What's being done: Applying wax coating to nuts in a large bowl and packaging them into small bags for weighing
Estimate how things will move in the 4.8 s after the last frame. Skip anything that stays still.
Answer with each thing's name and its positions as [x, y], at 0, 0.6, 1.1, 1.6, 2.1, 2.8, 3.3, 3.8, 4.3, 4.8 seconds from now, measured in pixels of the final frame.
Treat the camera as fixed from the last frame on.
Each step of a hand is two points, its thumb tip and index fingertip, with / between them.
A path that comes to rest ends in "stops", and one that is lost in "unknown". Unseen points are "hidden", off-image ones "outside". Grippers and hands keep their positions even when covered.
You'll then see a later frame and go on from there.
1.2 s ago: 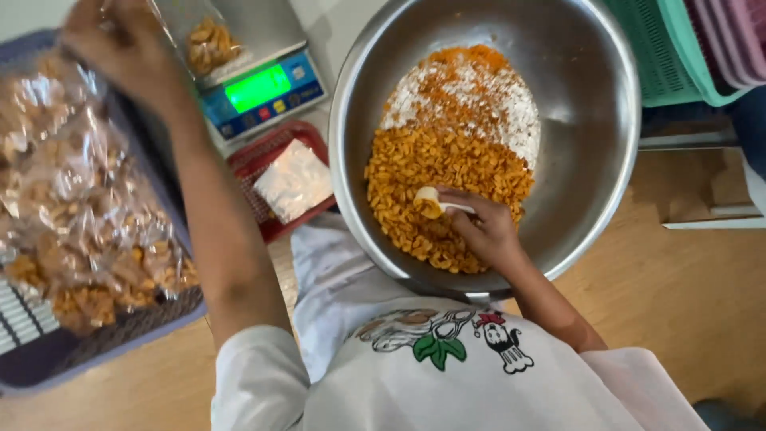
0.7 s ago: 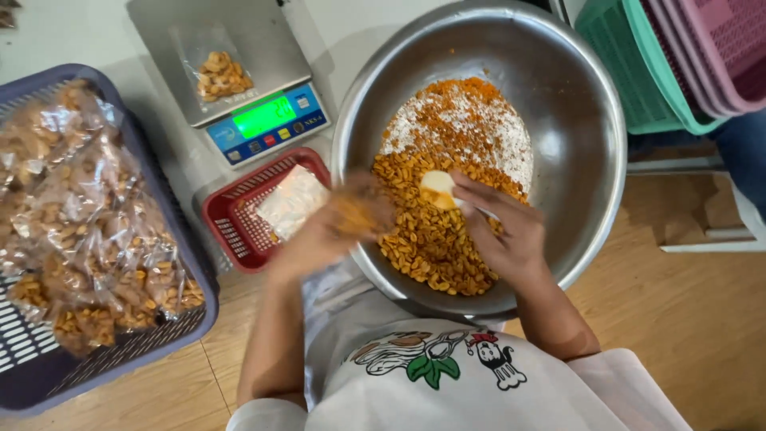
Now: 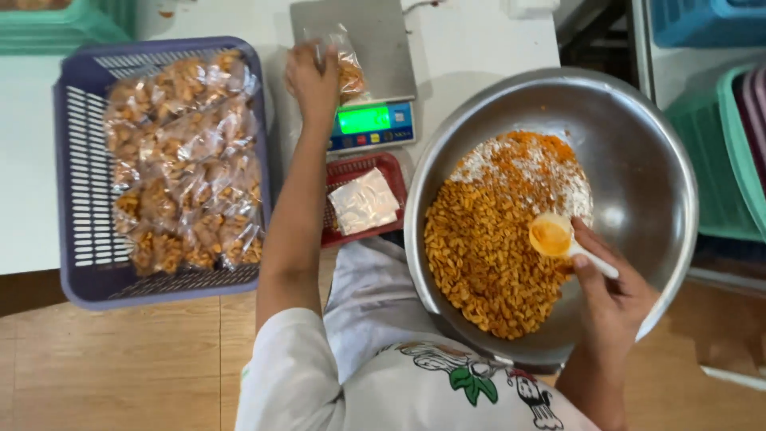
small white plastic scoop: [555, 237] [525, 207] [484, 218] [501, 236] [537, 239] [519, 286] [494, 269] [487, 249] [597, 248] [593, 234]
small clear bag of nuts: [345, 72] [465, 228] [487, 271] [397, 139] hidden hidden hidden hidden hidden hidden
small clear bag of nuts: [381, 145] [346, 88] [346, 88] [346, 88] [346, 88] [346, 88] [346, 88] [346, 88] [351, 88] hidden
small clear bag of nuts: hidden hidden hidden hidden hidden hidden [387, 205] [460, 266] [392, 169] [335, 89]
left hand: [328, 54]/[318, 46] [470, 214]/[484, 192] [493, 252]/[499, 240] [376, 121]/[377, 104] [177, 54]/[173, 57] [363, 204]/[351, 186] [392, 213]/[388, 201] [477, 274]/[483, 235] [341, 76]/[343, 75] unknown
right hand: [577, 255]/[585, 234] [539, 226]/[536, 211] [504, 229]/[497, 216] [521, 241]/[517, 225] [554, 253]/[552, 236] [522, 303]/[523, 299] [512, 271]/[510, 262] [502, 275]/[490, 263] [594, 276]/[609, 267] [597, 257]/[610, 246]

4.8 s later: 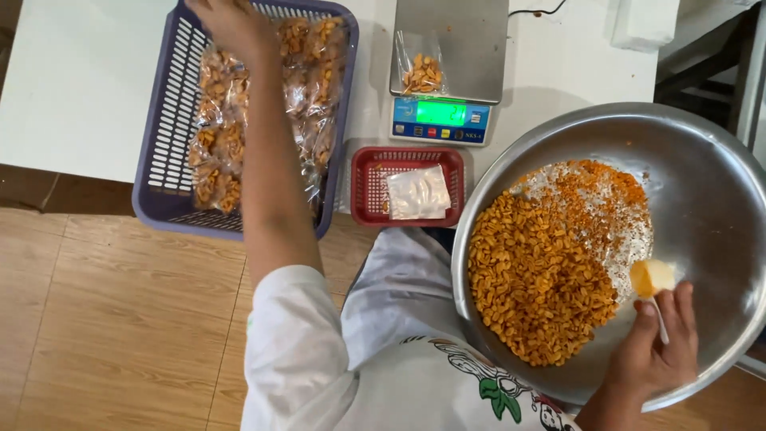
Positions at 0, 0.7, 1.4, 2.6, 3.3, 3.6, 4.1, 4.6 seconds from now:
small white plastic scoop: [651, 280] [538, 313] [547, 274] [582, 264] [532, 280] [574, 272] [636, 268] [615, 262]
small clear bag of nuts: [420, 68] [420, 68] [420, 68] [420, 68] [421, 24] [498, 209] [482, 155] [246, 46]
small clear bag of nuts: hidden hidden [518, 268] [549, 270] [427, 71] stops
right hand: [649, 304]/[668, 296] [543, 324]/[544, 321] [572, 285]/[574, 273] [591, 296]/[596, 284] [541, 298]/[542, 281] [587, 297]/[591, 281] [636, 298]/[646, 285] [622, 281]/[624, 273]

